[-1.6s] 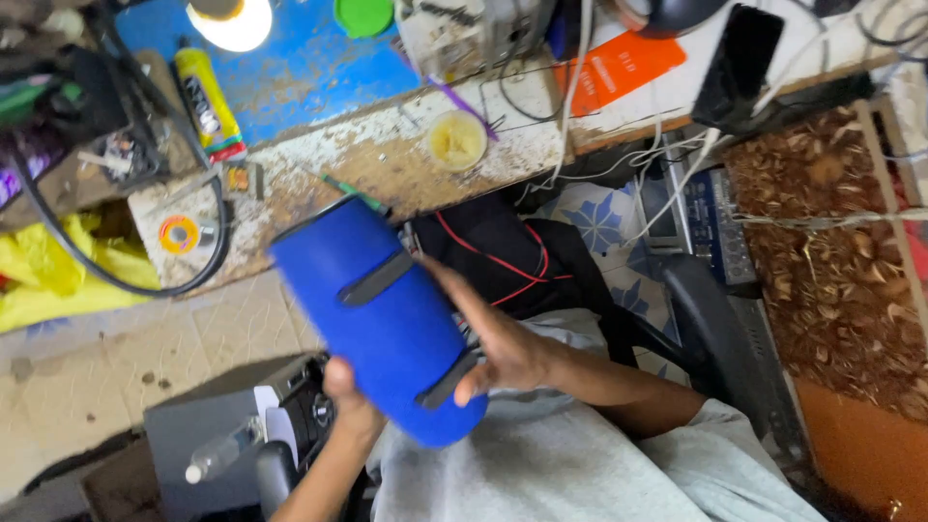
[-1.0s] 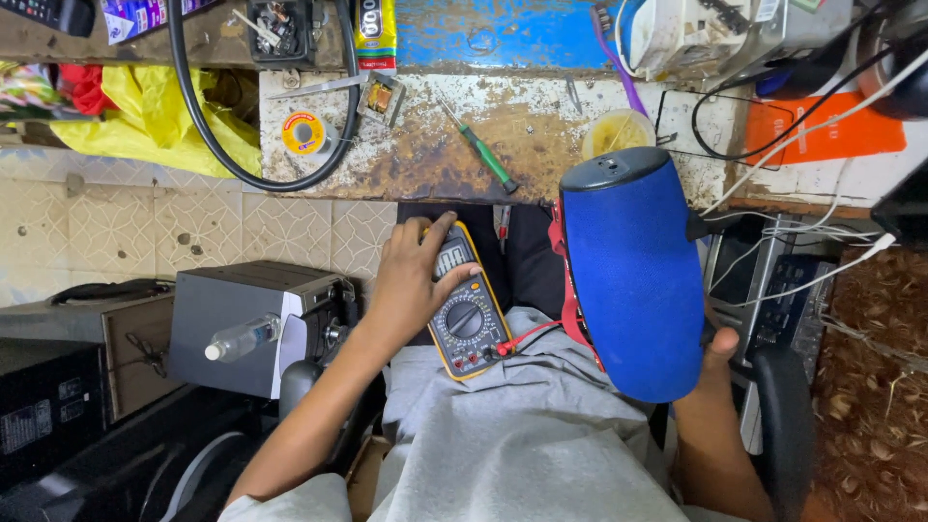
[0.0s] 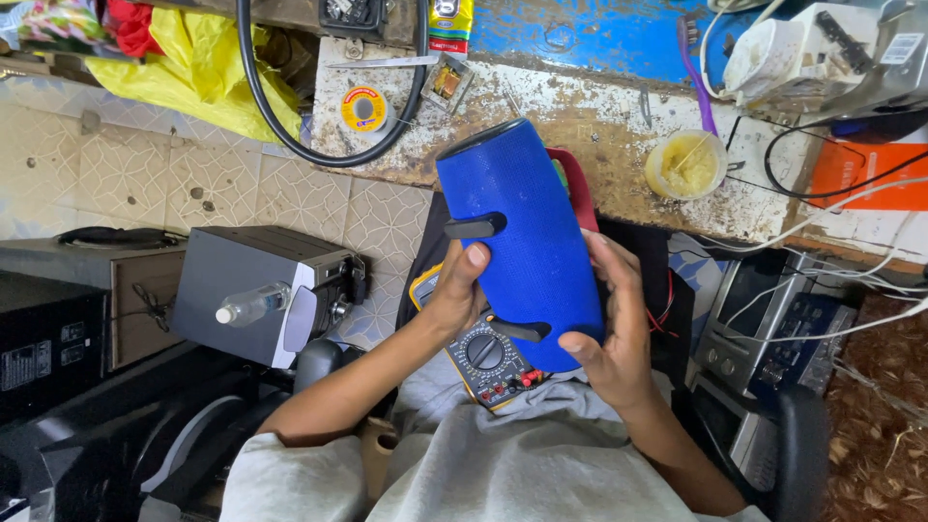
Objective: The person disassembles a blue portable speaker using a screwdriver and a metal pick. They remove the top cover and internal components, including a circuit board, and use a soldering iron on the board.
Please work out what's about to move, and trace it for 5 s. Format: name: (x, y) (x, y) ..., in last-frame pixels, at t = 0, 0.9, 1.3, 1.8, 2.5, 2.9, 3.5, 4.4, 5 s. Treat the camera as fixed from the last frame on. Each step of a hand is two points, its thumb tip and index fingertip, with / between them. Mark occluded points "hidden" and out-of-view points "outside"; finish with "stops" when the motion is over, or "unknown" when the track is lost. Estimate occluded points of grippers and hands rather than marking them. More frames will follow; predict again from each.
blue portable speaker: (522, 246) (538, 253) (543, 253) (547, 248) (584, 268) (582, 271) (590, 312) (574, 291) (578, 299)
round black speaker cover: (480, 138) (535, 170) (533, 173) (530, 178) (568, 197) (541, 212) (574, 307) (563, 282) (570, 302)
left hand: (485, 250)/(504, 202) (511, 268)/(477, 185) (512, 274)/(481, 189) (518, 279)/(504, 197) (543, 284)/(533, 262) (556, 316)/(517, 205) (571, 363)/(560, 244) (571, 349)/(564, 223) (575, 364)/(576, 244)
right hand: (563, 349)/(596, 241) (524, 326)/(608, 235) (526, 323)/(608, 244) (528, 307)/(611, 244) (563, 335)/(631, 260) (548, 325)/(645, 283) (606, 352)/(646, 272) (614, 300)/(619, 262) (616, 321)/(619, 273)

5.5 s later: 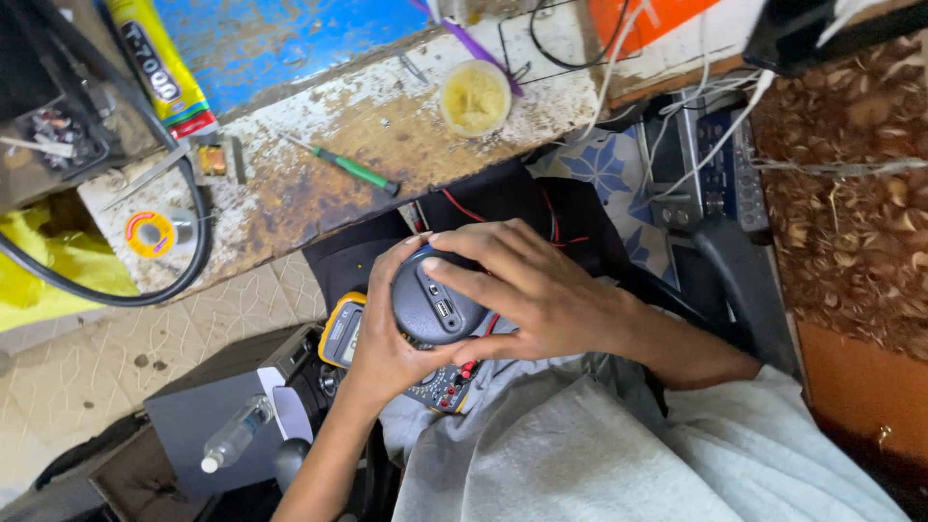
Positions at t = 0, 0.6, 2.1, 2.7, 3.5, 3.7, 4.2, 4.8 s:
blue portable speaker: (442, 293) (455, 295) (444, 277) (448, 268) (444, 294) (445, 294) (458, 290) (512, 266)
round black speaker cover: (438, 299) (443, 303) (453, 252) (448, 239) (442, 233) (442, 234) (452, 227) (543, 199)
left hand: (479, 341)/(418, 244) (489, 322)/(434, 246) (485, 297)/(420, 217) (473, 303)/(391, 209) (412, 272)/(434, 249) (408, 270)/(448, 248) (406, 251)/(398, 225) (375, 340)/(348, 334)
right hand: (453, 348)/(429, 264) (424, 339)/(416, 263) (447, 308)/(433, 221) (481, 290)/(463, 177) (471, 273)/(437, 187) (476, 271)/(438, 185) (486, 237)/(434, 190) (609, 223)/(506, 167)

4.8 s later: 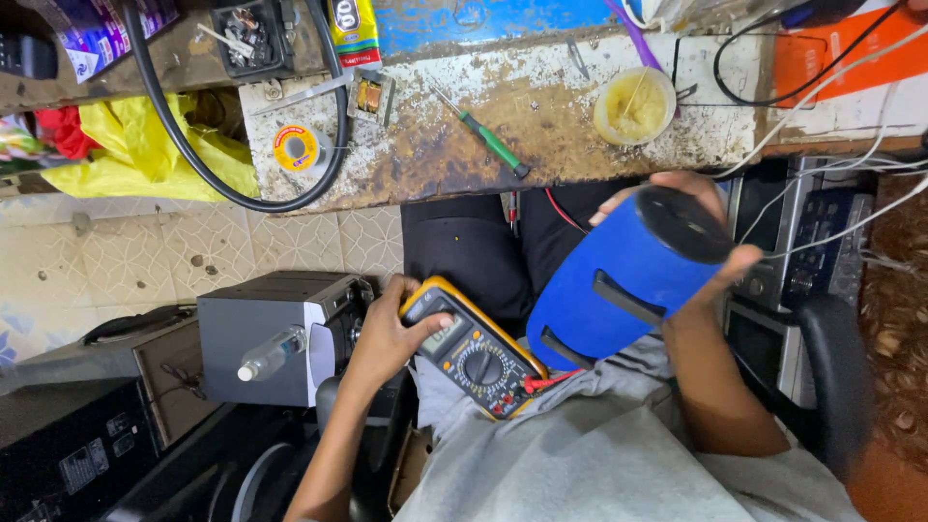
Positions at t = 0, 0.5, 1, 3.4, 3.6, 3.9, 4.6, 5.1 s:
blue portable speaker: (626, 280) (730, 338) (683, 310) (656, 312) (636, 305) (545, 325) (490, 348) (503, 326)
yellow digital multimeter: (470, 352) (124, 441) (199, 388) hidden hidden hidden hidden hidden
flat metal pick: (303, 96) (303, 96) (303, 96) (303, 96) (303, 96) (303, 96) (266, 109) (481, 159)
round black speaker cover: (684, 223) hidden hidden (688, 224) (666, 219) (546, 262) (480, 280) (492, 260)
left hand: (446, 309)/(419, 296) (62, 449)/(100, 380) (157, 433)/(187, 418) unknown
right hand: (757, 266)/(649, 181) (718, 185)/(577, 147) (591, 214)/(513, 211) (758, 229)/(642, 203) (736, 229)/(628, 206) (605, 267)/(528, 237) (316, 91)/(298, 79) (504, 193)/(482, 172)

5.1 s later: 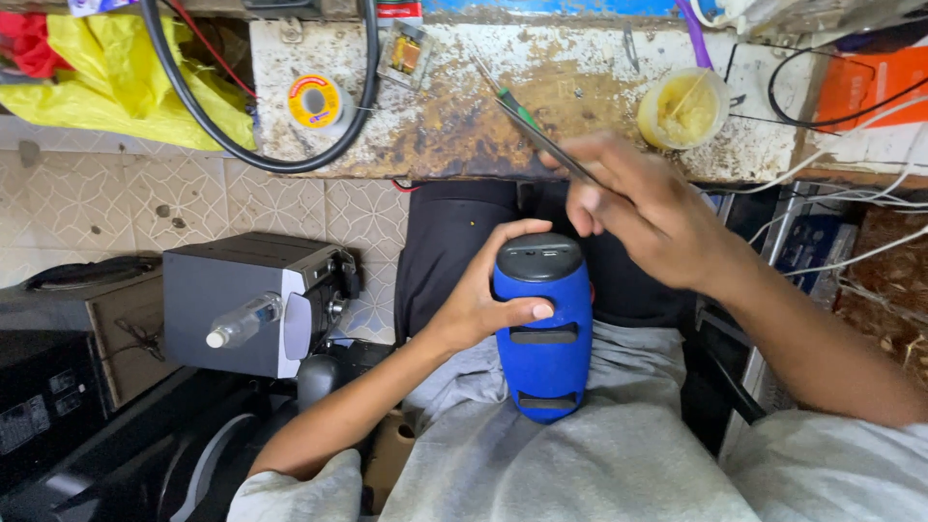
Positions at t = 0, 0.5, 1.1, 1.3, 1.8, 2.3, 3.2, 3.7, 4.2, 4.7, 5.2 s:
blue portable speaker: (544, 328) (566, 330) (594, 333) (603, 334) (608, 332) (617, 341) (613, 336) (617, 336) (614, 341) (625, 343) (618, 340)
flat metal pick: (551, 148) (645, 284) (649, 291) (658, 291) (667, 284) (659, 293) (651, 287) (643, 280) (647, 284) (690, 277) (628, 267)
round black speaker cover: (539, 257) (565, 261) (595, 267) (613, 268) (617, 263) (623, 275) (605, 270) (609, 268) (609, 274) (621, 282) (608, 273)
right hand: (576, 189)/(552, 162) (708, 294)/(656, 263) (703, 305)/(661, 267) (693, 305)/(658, 266) (687, 296)/(663, 260) (691, 297)/(654, 270) (696, 297)/(659, 267) (694, 307)/(657, 260) (683, 297)/(646, 264) (700, 281)/(651, 256) (641, 289)/(611, 271)

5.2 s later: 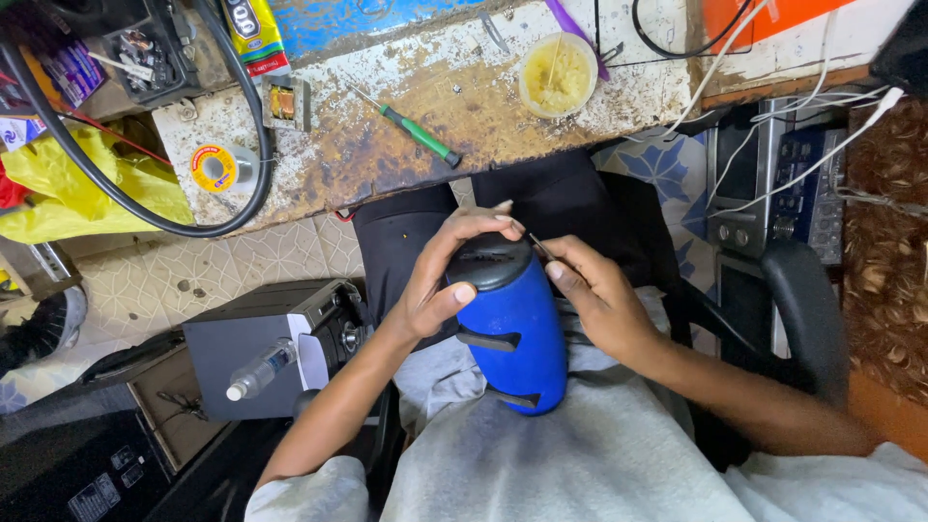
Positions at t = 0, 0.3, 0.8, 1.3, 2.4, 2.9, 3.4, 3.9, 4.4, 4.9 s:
blue portable speaker: (510, 325) (486, 324) (477, 339) (483, 337) (476, 336) (460, 335) (456, 346) (461, 344) (449, 340) (448, 343)
flat metal pick: (539, 246) (538, 294) (515, 291) hidden (516, 263) (507, 283) (498, 306) (510, 292) (486, 289) (489, 290)
round black speaker cover: (487, 262) (469, 259) (461, 280) (473, 274) (463, 296) (451, 283) (442, 297) (453, 291) (431, 288) (429, 293)
left hand: (462, 297)/(498, 220) (458, 283)/(491, 229) (455, 294)/(468, 246) (492, 300)/(480, 234) (463, 346)/(487, 252) (454, 318)/(454, 240) (448, 329)/(441, 238) (460, 322)/(455, 253) (436, 325)/(432, 240) (415, 332)/(434, 247)
right hand: (556, 265)/(527, 253) (555, 293)/(528, 271) (561, 291)/(513, 267) (561, 295)/(509, 262) (532, 270)/(506, 271) (539, 312)/(508, 281) (543, 308)/(497, 279) (543, 293)/(498, 262) (523, 304)/(483, 272) (563, 313)/(492, 266)

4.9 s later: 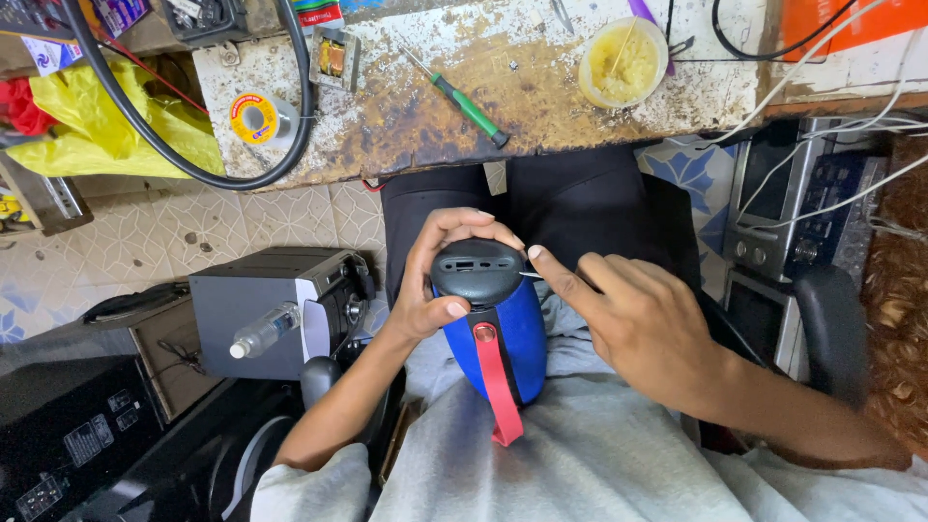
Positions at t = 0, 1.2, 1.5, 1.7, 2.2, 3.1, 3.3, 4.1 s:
blue portable speaker: (493, 323) (509, 330) (516, 332) (526, 327) (495, 324) (496, 246) (501, 244) (504, 220)
flat metal pick: (534, 274) (573, 256) (585, 250) hidden hidden (494, 10) stops
round black speaker cover: (477, 270) (511, 248) (519, 255) (558, 127) (458, 18) (427, 40) stops
green-handled screwdriver: (458, 99) (458, 99) (458, 99) (458, 99) (458, 99) (451, 75) (453, 81) (591, 167)
left hand: (463, 308)/(485, 223) (476, 264)/(519, 226) (487, 278)/(527, 223) (539, 369)/(533, 214) (527, 417)/(476, 223) (523, 308)/(491, 171) (527, 303)/(497, 174) (530, 276)/(504, 174)
right hand: (602, 306)/(538, 250) (564, 240)/(547, 239) (556, 257)/(544, 223) (586, 132)/(592, 154) outside (460, 93)/(482, 72) (463, 102)/(480, 86) (585, 172)/(614, 148)

